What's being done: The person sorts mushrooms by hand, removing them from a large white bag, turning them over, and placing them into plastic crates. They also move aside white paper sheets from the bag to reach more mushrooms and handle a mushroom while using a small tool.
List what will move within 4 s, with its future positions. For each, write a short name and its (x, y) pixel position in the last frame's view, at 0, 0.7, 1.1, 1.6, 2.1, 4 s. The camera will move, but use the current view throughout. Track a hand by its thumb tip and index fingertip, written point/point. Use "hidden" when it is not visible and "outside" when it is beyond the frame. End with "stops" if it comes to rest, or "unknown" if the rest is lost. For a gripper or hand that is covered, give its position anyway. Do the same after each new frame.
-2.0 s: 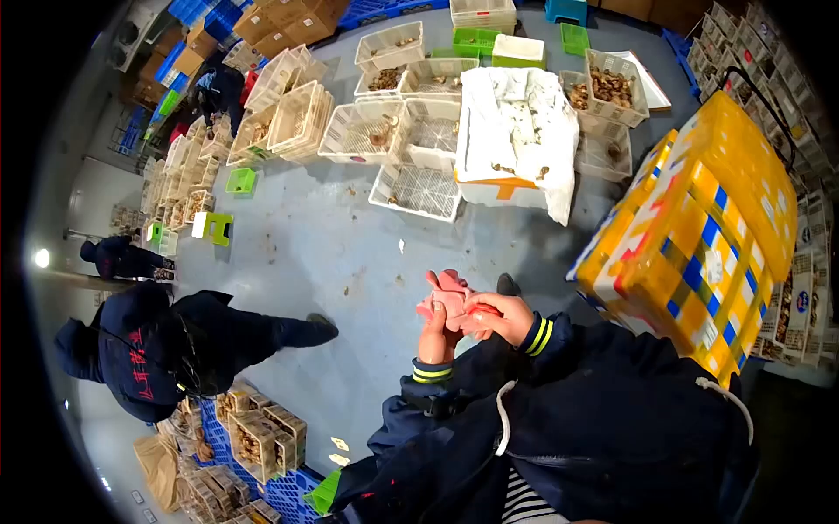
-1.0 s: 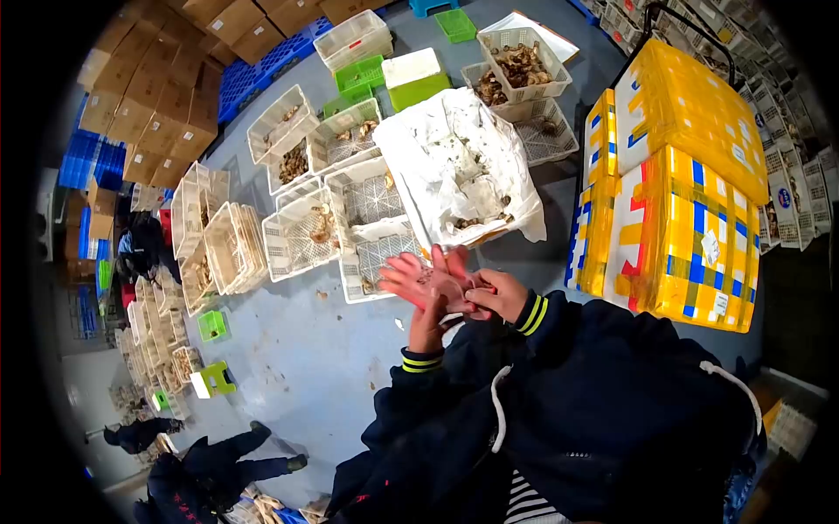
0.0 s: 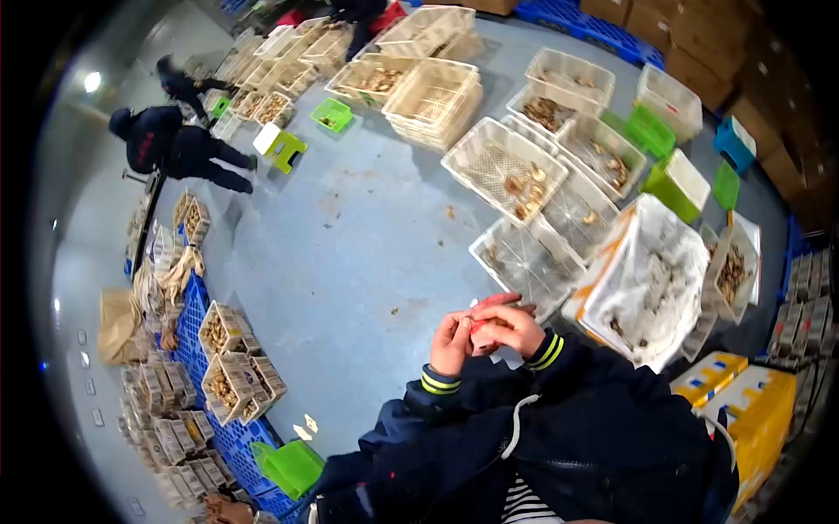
left hand: (465, 316)/(472, 317) (299, 204)/(307, 204) (334, 112)/(343, 117) (381, 58)/(393, 61) (411, 52)/(411, 55) (402, 63)/(396, 67)
right hand: (487, 327)/(476, 315) (350, 169)/(350, 167) (337, 99)/(335, 95) (376, 59)/(380, 62) (425, 49)/(423, 52) (472, 66)/(471, 70)

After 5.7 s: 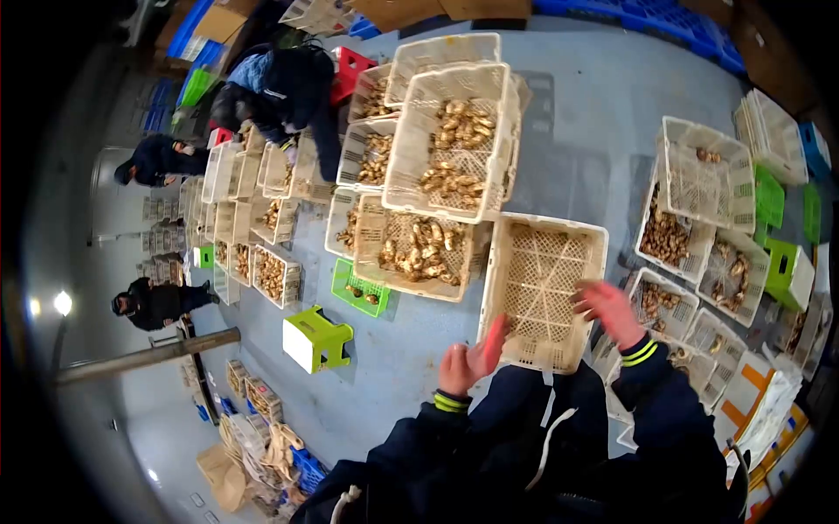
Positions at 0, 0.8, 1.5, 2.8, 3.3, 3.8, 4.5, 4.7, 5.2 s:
left hand: (460, 344)/(468, 351) (492, 318)/(487, 304) (625, 83)/(631, 70) outside unknown
right hand: (586, 291)/(579, 282) (538, 297)/(526, 282) (694, 142)/(686, 131) outside unknown

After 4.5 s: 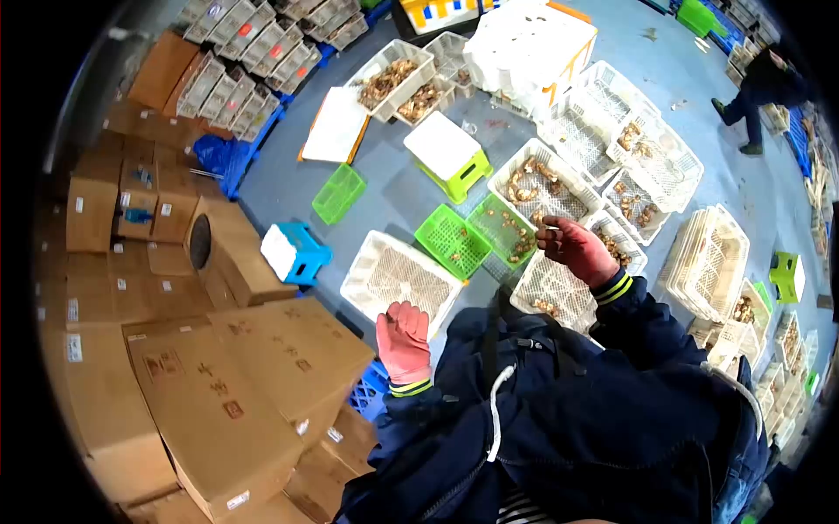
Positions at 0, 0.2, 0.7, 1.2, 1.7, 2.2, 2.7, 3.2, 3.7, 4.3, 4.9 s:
white paper sheet: (540, 59) (540, 59) (540, 59) (540, 59) (540, 59) (540, 59) (540, 59) (553, 35) (553, 53) (570, 39) (565, 40)
left hand: (383, 311)/(397, 311) (390, 276)/(410, 267) (483, 192)/(498, 199) (394, 121)/(411, 124) (334, 84)/(346, 80) (330, 41)/(342, 36) outside outside (496, 2)/(506, 9) (497, 11)/(504, 19) (502, 15)/(506, 22)
right hand: (566, 217)/(544, 218) (610, 198)/(590, 193) (672, 261)/(662, 250) (735, 153)/(720, 134) outside outside (546, 30)/(544, 34) (563, 2)/(570, 9) (549, 33)/(554, 23) (584, 20)/(588, 20) (554, 27)/(559, 27)

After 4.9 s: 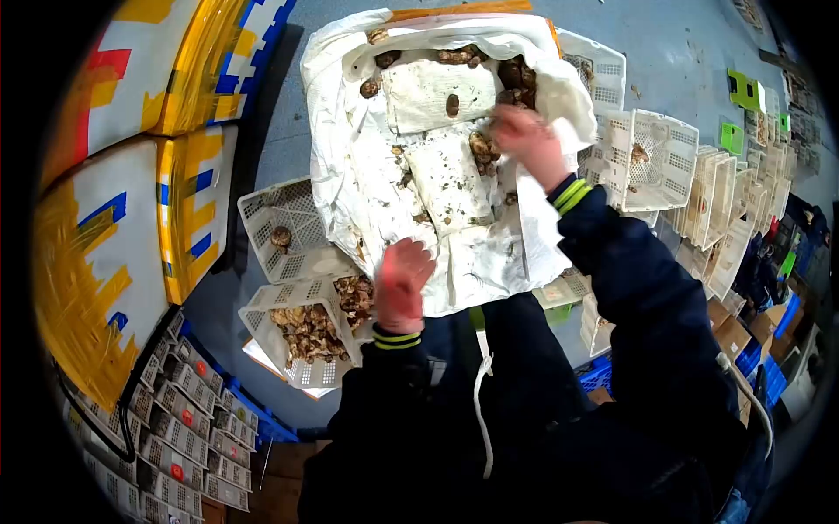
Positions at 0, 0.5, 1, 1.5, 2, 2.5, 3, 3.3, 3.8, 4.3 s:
brown mushroom: (481, 152) (481, 152) (517, 180) (543, 210) (544, 245) (564, 260) (565, 263) (568, 261) (558, 267) (555, 268)
left hand: (399, 248)/(411, 237) (420, 246)/(438, 234) (440, 241)/(454, 234) (482, 242)/(480, 225) (538, 256)/(530, 234) (532, 257)/(544, 251) (526, 258)/(548, 272) (533, 262)/(558, 274) (527, 267)/(549, 281) (527, 265)/(551, 267)
right hand: (496, 128)/(496, 106) (503, 154)/(502, 147) (523, 180)/(509, 157) (554, 201)/(522, 196) (594, 242)/(576, 221) (567, 274)/(563, 230) (596, 286)/(570, 229) (580, 277)/(562, 234) (579, 265)/(549, 240) (558, 267)/(542, 243)

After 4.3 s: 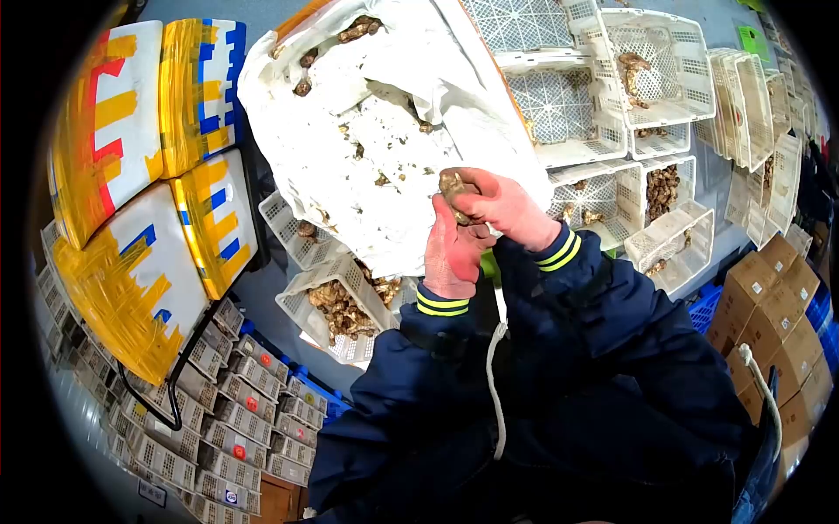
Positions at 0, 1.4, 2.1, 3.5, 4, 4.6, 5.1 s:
brown mushroom: (458, 195) (467, 185) (463, 194) (494, 183) (505, 189) (524, 185) (560, 133)
left hand: (433, 200)/(471, 197) (467, 197)/(457, 184) (432, 191)/(480, 210) (483, 207)/(489, 195) (499, 211)/(503, 202) (504, 194)/(529, 214) (512, 188)/(528, 203)
right hand: (460, 193)/(450, 172) (494, 139)/(457, 155) (507, 151)/(474, 158) (508, 188)/(486, 151) (520, 193)/(498, 159) (549, 182)/(524, 149) (567, 125)/(561, 116)

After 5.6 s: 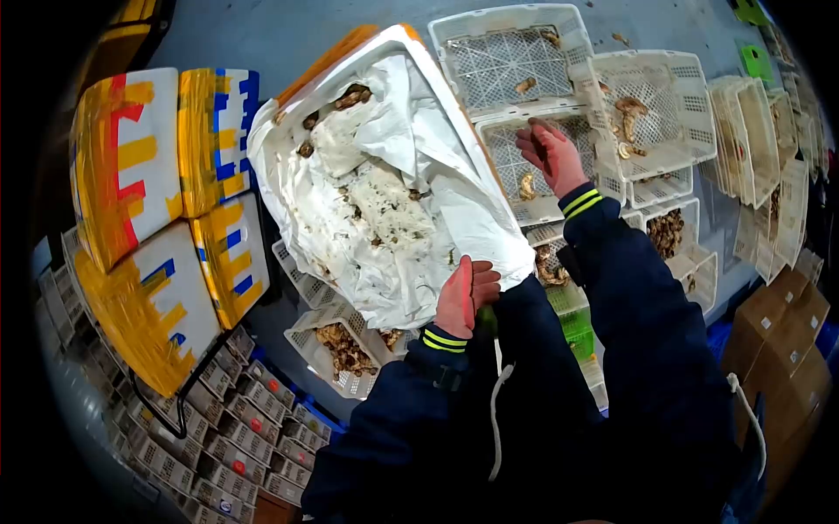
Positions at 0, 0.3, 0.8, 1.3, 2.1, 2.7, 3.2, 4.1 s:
white paper sheet: (440, 168) (402, 150) (409, 149) (377, 108) stops
brown mushroom with white stem patch: hidden hidden hidden (365, 99) (397, 79) (379, 85) (335, 226) (459, 249)
left hand: (465, 259)/(488, 264) (427, 265)/(454, 266) (347, 282)/(374, 280) (352, 271)/(378, 269) (352, 275)/(379, 272) (353, 273)/(375, 268) (331, 224)/(359, 213) (430, 230)/(436, 216)
right hand: (538, 124)/(530, 117) (372, 164)/(379, 140) (420, 120)/(415, 110) (475, 9)/outside (397, 82)/(408, 68) (386, 82)/(393, 69) (356, 220)/(351, 212) (461, 258)/(455, 230)

